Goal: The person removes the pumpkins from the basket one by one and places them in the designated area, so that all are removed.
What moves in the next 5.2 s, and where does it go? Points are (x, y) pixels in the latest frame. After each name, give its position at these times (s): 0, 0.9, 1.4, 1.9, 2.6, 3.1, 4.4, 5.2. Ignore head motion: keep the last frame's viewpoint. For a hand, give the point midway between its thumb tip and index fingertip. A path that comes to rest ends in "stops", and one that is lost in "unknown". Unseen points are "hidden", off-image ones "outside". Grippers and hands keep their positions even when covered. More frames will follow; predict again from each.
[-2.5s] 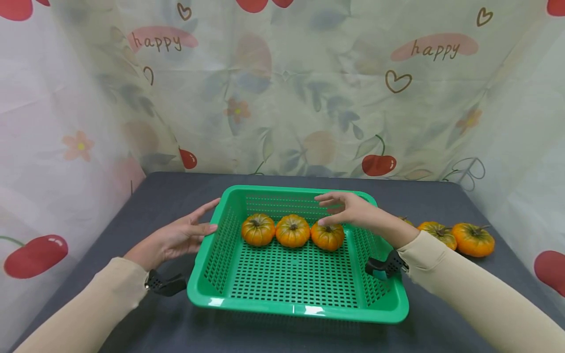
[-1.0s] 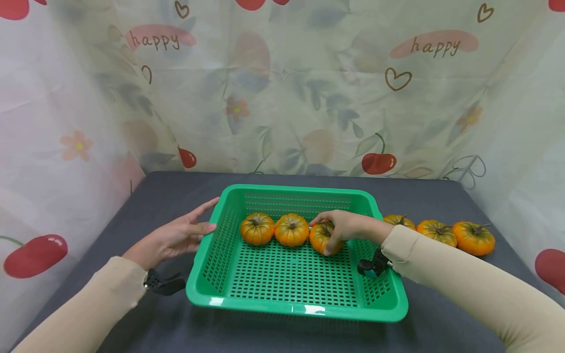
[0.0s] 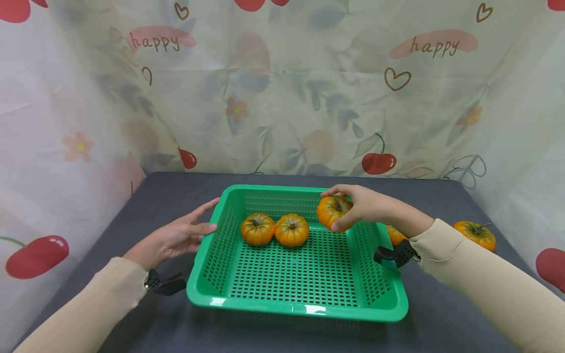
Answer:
small orange pumpkin: (335, 213) (379, 199) (406, 203) (419, 215) (414, 244) (413, 259) (413, 268) (413, 268)
right hand: (326, 211) (367, 195) (395, 195) (411, 207) (404, 234) (400, 249) (399, 257) (399, 257)

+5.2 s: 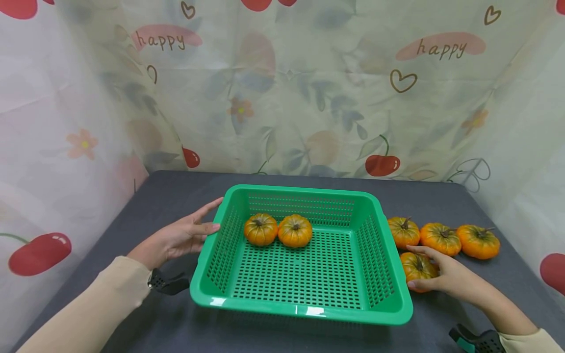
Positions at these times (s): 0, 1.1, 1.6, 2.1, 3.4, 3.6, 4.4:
right hand: (402, 260) (413, 241) (414, 206) (375, 186) (293, 215) (292, 221) (289, 234)

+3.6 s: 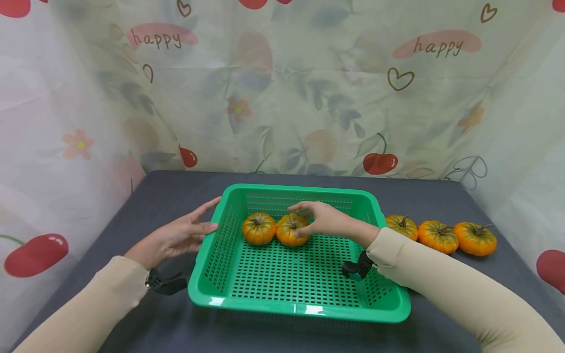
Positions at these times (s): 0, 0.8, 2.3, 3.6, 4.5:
small orange pumpkin: (293, 230) (292, 237) (297, 229) (378, 192) (442, 209)
right hand: (290, 220) (287, 233) (291, 226) (369, 187) (431, 200)

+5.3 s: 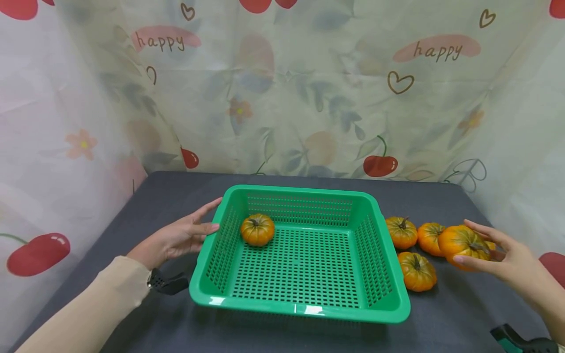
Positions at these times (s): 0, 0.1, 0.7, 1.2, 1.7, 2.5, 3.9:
small orange pumpkin: (464, 247) (463, 253) (459, 275) (458, 276) (458, 276) (457, 276) (460, 270)
right hand: (450, 233) (451, 239) (448, 257) (445, 259) (444, 259) (444, 259) (447, 226)

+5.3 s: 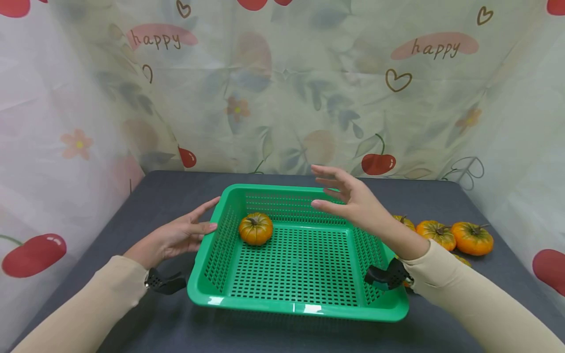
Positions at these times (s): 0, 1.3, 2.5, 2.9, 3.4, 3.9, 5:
small orange pumpkin: (256, 228) (256, 228) (254, 228) (263, 209) (294, 192) (334, 190) (440, 210)
right hand: (312, 186) (257, 219) (253, 224) (262, 208) (290, 191) (328, 187) (429, 204)

